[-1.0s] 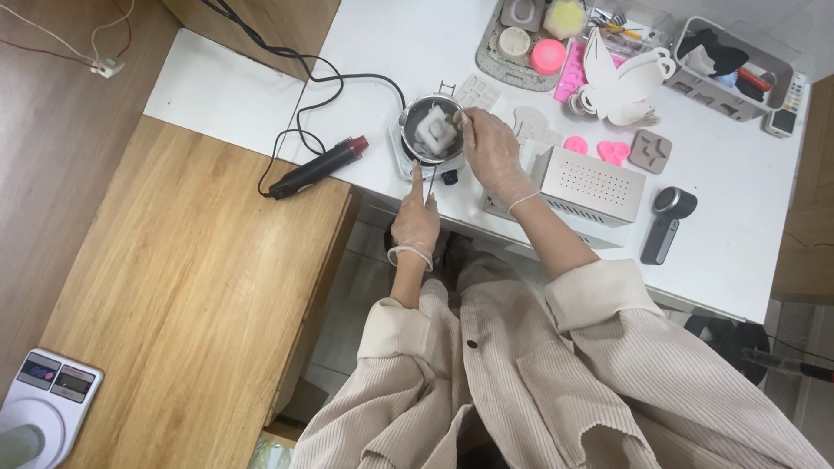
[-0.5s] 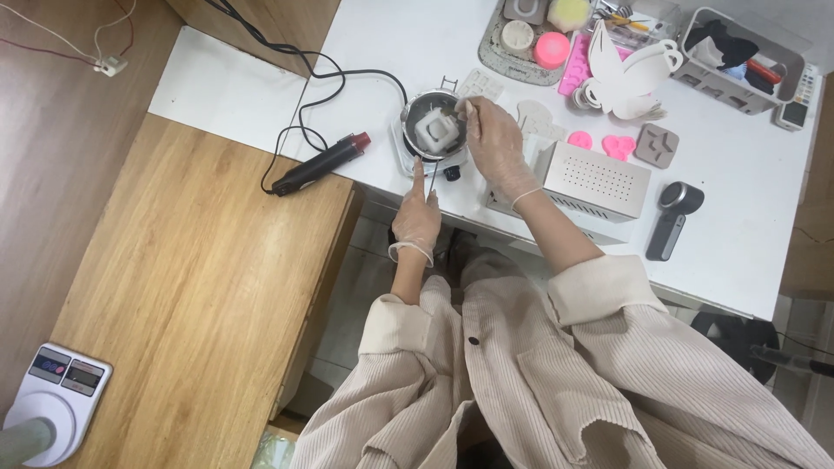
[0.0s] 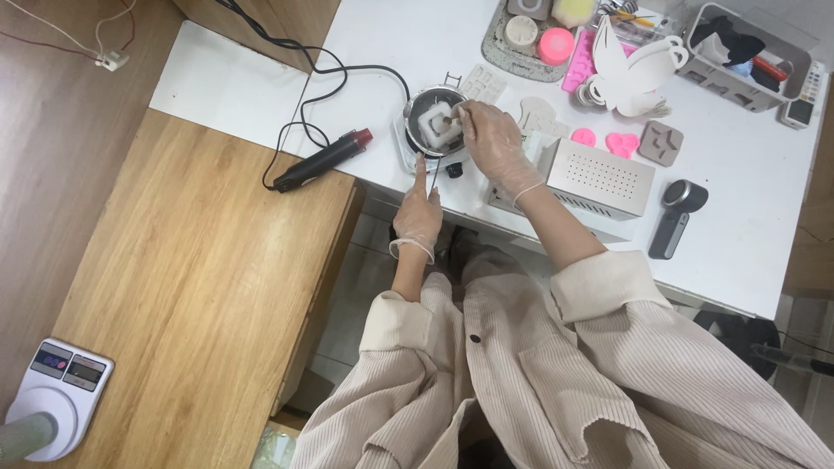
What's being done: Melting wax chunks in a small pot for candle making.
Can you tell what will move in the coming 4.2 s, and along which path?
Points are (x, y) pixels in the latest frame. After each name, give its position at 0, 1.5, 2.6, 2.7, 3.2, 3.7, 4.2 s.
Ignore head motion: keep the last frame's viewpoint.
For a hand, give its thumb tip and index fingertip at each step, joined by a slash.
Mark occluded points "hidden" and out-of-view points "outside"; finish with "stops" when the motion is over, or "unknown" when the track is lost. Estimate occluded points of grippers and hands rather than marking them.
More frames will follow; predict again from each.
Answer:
thin stirring stick: (452, 117) (459, 115) (446, 128) (447, 128) (440, 128) stops
right hand: (462, 112)/(459, 116) (472, 101)/(469, 112) (451, 125)/(445, 131) (451, 126)/(446, 131) (441, 128)/(441, 135) stops

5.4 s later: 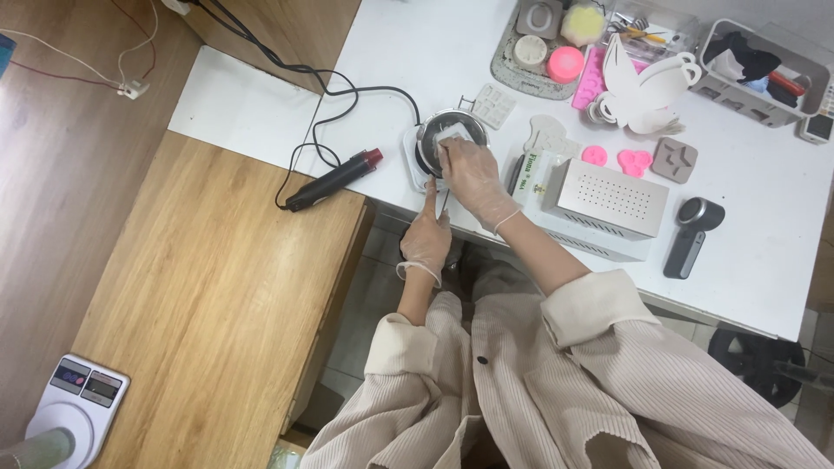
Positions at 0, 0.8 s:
thin stirring stick: (442, 149) (465, 149)
white wax chunk: (453, 135) (435, 137)
left hand: (445, 215)/(428, 179) (429, 206)/(415, 168)
right hand: (440, 149)/(446, 147) (474, 148)/(467, 151)

